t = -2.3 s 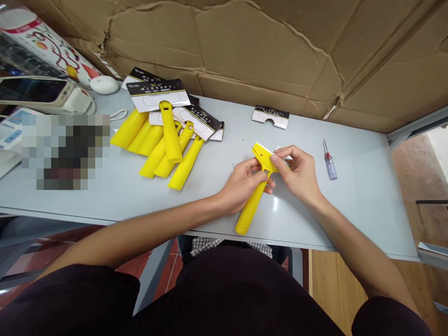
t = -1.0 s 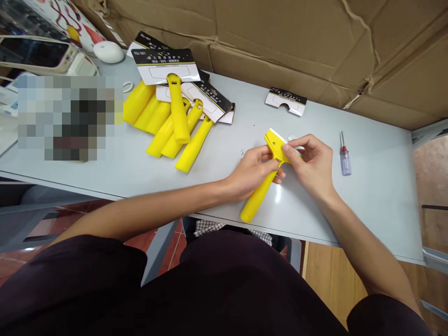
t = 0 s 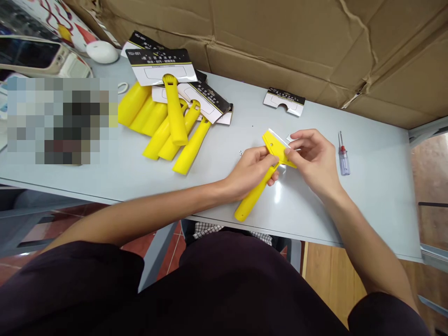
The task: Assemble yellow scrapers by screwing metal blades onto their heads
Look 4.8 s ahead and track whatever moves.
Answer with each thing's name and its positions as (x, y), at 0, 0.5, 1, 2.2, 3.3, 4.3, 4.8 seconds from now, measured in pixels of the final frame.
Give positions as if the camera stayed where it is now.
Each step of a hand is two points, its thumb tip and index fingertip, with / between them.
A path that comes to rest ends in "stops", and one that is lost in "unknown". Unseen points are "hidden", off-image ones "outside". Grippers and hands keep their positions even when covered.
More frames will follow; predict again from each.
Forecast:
yellow scraper with metal blade: (261, 181) (262, 176) (246, 149) (245, 150) (256, 166) stops
left hand: (280, 158)/(282, 162) (277, 152)/(278, 156) (261, 117)/(255, 118) (260, 122)/(259, 121) (274, 145)/(272, 148) (277, 148)/(278, 153) (279, 147)/(281, 151)
right hand: (285, 151)/(291, 140) (328, 123)/(329, 125) (284, 154)/(279, 153) (263, 166)/(252, 163) (303, 145)/(302, 148) (289, 139)/(292, 139) (281, 151)/(283, 155)

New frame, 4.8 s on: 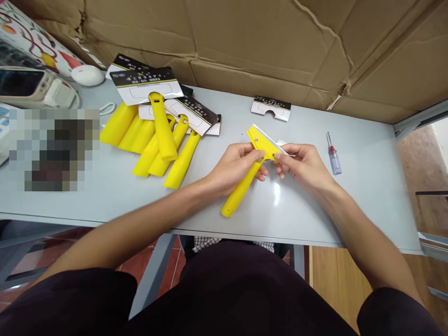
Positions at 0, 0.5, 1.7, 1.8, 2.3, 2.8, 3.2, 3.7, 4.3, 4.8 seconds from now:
yellow scraper with metal blade: (251, 174) (252, 175) (252, 176) (252, 176) (253, 177) (253, 175) (253, 177) (254, 176) (253, 161) (254, 160)
left hand: (268, 153)/(271, 157) (252, 143)/(261, 133) (252, 144)/(259, 141) (252, 144)/(259, 143) (252, 144)/(254, 145) (253, 144)/(258, 142) (253, 144)/(256, 143) (253, 144)/(257, 143) (264, 162)/(268, 137) (257, 163)/(268, 135)
right hand: (270, 157)/(273, 161) (274, 155)/(272, 159) (274, 156)/(273, 160) (274, 156)/(274, 160) (273, 156)/(274, 160) (275, 154)/(275, 159) (274, 155)/(273, 159) (275, 155)/(275, 160) (275, 149)/(276, 153) (276, 150)/(274, 154)

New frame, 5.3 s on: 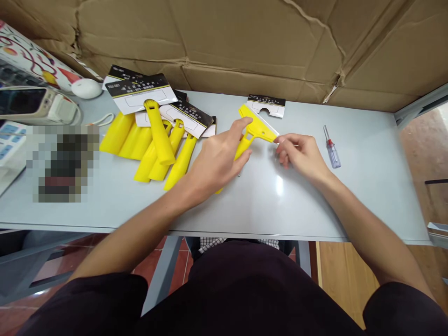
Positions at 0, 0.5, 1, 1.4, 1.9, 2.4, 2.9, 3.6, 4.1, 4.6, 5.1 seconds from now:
yellow scraper with metal blade: (241, 149) (235, 139) (234, 137) (235, 139) (240, 142) (238, 140) (238, 139) (236, 158) (245, 170) stops
left hand: (246, 152)/(250, 122) (239, 143)/(241, 114) (237, 142)/(241, 112) (238, 142)/(242, 110) (245, 145)/(246, 118) (244, 141)/(243, 117) (241, 140)/(245, 116) (257, 151)/(259, 133) (267, 160)/(259, 159) (268, 163)/(262, 160) (267, 163)/(263, 160)
right hand: (275, 138)/(274, 148) (251, 177)/(245, 180) (269, 164)/(266, 168) (274, 162)/(267, 167) (273, 162)/(268, 166) (273, 163)/(268, 167) (275, 161)/(269, 166) (281, 149)/(274, 153) (282, 144)/(282, 143) (279, 148)/(278, 146) (277, 149)/(277, 147)

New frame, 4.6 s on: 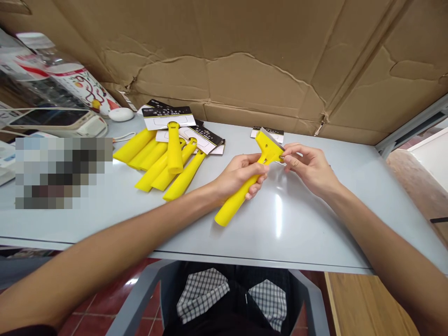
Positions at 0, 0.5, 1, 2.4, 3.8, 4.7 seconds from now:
yellow scraper with metal blade: (252, 180) (252, 181) (253, 181) (245, 179) (241, 177) (243, 176)
small screwdriver with clear purple handle: (329, 170) (329, 170) (329, 170) (329, 170) (327, 172) (306, 153)
small metal screw: (282, 157) (282, 158) (281, 159) (273, 150) (269, 145) (267, 146)
left hand: (274, 169)/(267, 169) (273, 170)/(269, 169) (273, 170)/(267, 170) (267, 159)/(256, 164) (262, 154)/(251, 161) (263, 155)/(253, 159)
right hand: (282, 158)/(281, 158) (281, 158)/(280, 159) (281, 158)/(281, 159) (283, 164)/(272, 152) (322, 160)/(316, 158) (299, 149)/(290, 149)

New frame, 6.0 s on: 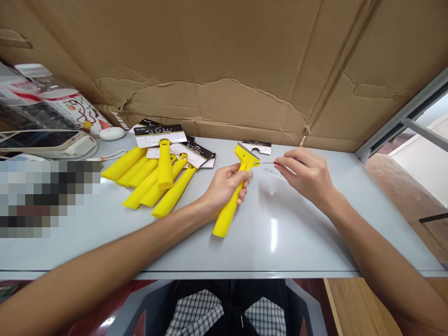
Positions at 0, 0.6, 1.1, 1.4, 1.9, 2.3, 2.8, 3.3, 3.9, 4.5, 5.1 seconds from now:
left hand: (255, 175)/(248, 177) (255, 177)/(246, 176) (252, 170)/(243, 172) (251, 171)/(243, 173) (249, 169)/(241, 171) (251, 170)/(241, 172) (251, 171)/(241, 172) (250, 172)/(243, 173) (250, 170)/(242, 171) (251, 172)/(242, 173) (248, 169)/(241, 170)
right hand: (280, 162)/(278, 169) (281, 162)/(283, 169) (282, 163)/(284, 162) (289, 156)/(288, 163) (285, 160)/(284, 160) (284, 164)/(278, 157) (280, 160)/(281, 161) (283, 160)/(282, 162) (279, 165)/(279, 162) (279, 165)/(283, 162) (280, 166)/(277, 165)

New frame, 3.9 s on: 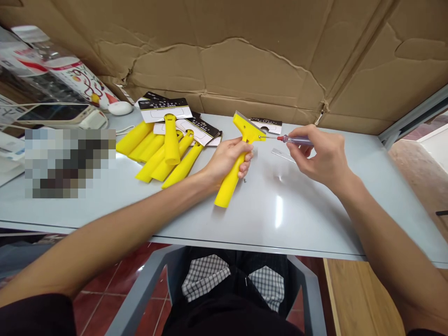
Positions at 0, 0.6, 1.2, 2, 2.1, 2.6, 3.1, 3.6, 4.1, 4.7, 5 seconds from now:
small screwdriver with clear purple handle: (290, 139) (292, 140) (292, 140) (299, 143) (297, 142) (300, 138) (297, 139) (298, 138) (296, 136) (292, 137) (294, 142)
right hand: (289, 144)/(289, 141) (289, 143)/(294, 141) (290, 145)/(287, 143) (289, 149)/(284, 141) (287, 150)/(282, 142) (286, 141)/(283, 140) (284, 142)/(282, 140) (286, 140)/(283, 140) (285, 142)/(292, 130) (284, 146)/(288, 137) (288, 144)/(294, 143)

